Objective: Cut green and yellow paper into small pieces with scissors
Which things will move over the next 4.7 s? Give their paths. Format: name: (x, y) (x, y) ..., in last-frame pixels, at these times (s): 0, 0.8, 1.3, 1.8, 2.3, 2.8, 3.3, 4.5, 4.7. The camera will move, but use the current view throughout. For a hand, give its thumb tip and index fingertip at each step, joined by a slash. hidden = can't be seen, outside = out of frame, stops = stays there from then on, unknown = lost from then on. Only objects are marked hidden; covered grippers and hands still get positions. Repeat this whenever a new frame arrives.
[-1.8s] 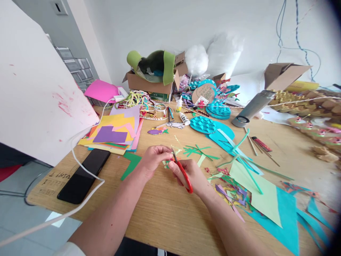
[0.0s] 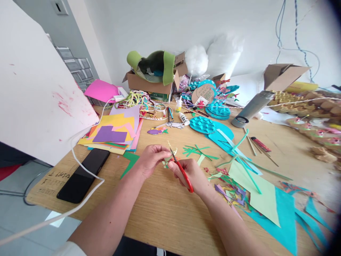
red-handled scissors: (181, 169) (190, 161) (189, 161) (187, 163) (188, 164) (191, 163) (178, 170) stops
small pale yellow-green paper strip: (172, 151) (175, 157) (174, 156) (169, 150) (170, 160) (175, 161) (168, 145) stops
left hand: (173, 155)/(171, 155) (175, 158)/(175, 159) (175, 156)/(176, 158) (174, 156)/(170, 156) (170, 148)/(170, 148) (179, 165)/(176, 166) (170, 147)/(169, 150) (174, 152)/(170, 154) (172, 150)/(168, 152)
right hand: (165, 165)/(177, 179) (175, 156)/(178, 163) (175, 157)/(178, 163) (172, 159)/(176, 164) (176, 164)/(180, 168) (176, 156)/(179, 163) (164, 163)/(172, 178) stops

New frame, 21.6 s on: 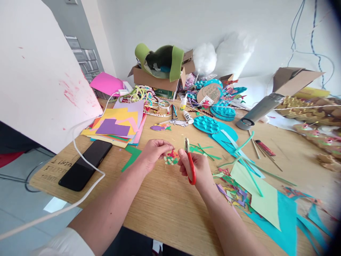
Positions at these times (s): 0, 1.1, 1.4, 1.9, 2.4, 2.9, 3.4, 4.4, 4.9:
red-handled scissors: (190, 160) (202, 158) (202, 159) (203, 156) (204, 155) (199, 156) (198, 154) (195, 155) (194, 156)
small pale yellow-green paper strip: (172, 149) hidden hidden hidden hidden hidden (181, 151) (181, 150) (178, 148)
left hand: (175, 148)/(174, 150) (161, 178)/(165, 179) (160, 182)/(163, 182) (159, 181)/(162, 183) (159, 182)/(161, 184) (163, 178)/(163, 180) (184, 152)/(179, 144) (184, 153)/(182, 153) (181, 146)/(177, 146)
right hand: (177, 149)/(179, 165) (191, 145)/(188, 157) (193, 145)/(189, 157) (193, 145)/(191, 157) (195, 141)/(191, 155) (205, 135)/(189, 155) (192, 141)/(186, 153) (179, 152)/(180, 154) (185, 143)/(181, 161)

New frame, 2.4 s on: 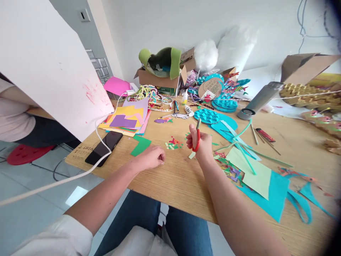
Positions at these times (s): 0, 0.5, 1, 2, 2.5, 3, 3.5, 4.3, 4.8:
red-handled scissors: (198, 137) (194, 138) (193, 136) (191, 138) (189, 138) (181, 144) stops
left hand: (161, 162)/(164, 164) (165, 158)/(165, 159) (181, 136)/(177, 130) (181, 137)/(180, 138) (178, 130)/(176, 132) (177, 128)/(176, 129) stops
right hand: (189, 125)/(187, 138) (198, 120)/(185, 138) (188, 126)/(183, 136) (177, 136)/(179, 139) (181, 127)/(179, 144) (170, 136)/(178, 150) (170, 137)/(175, 152) stops

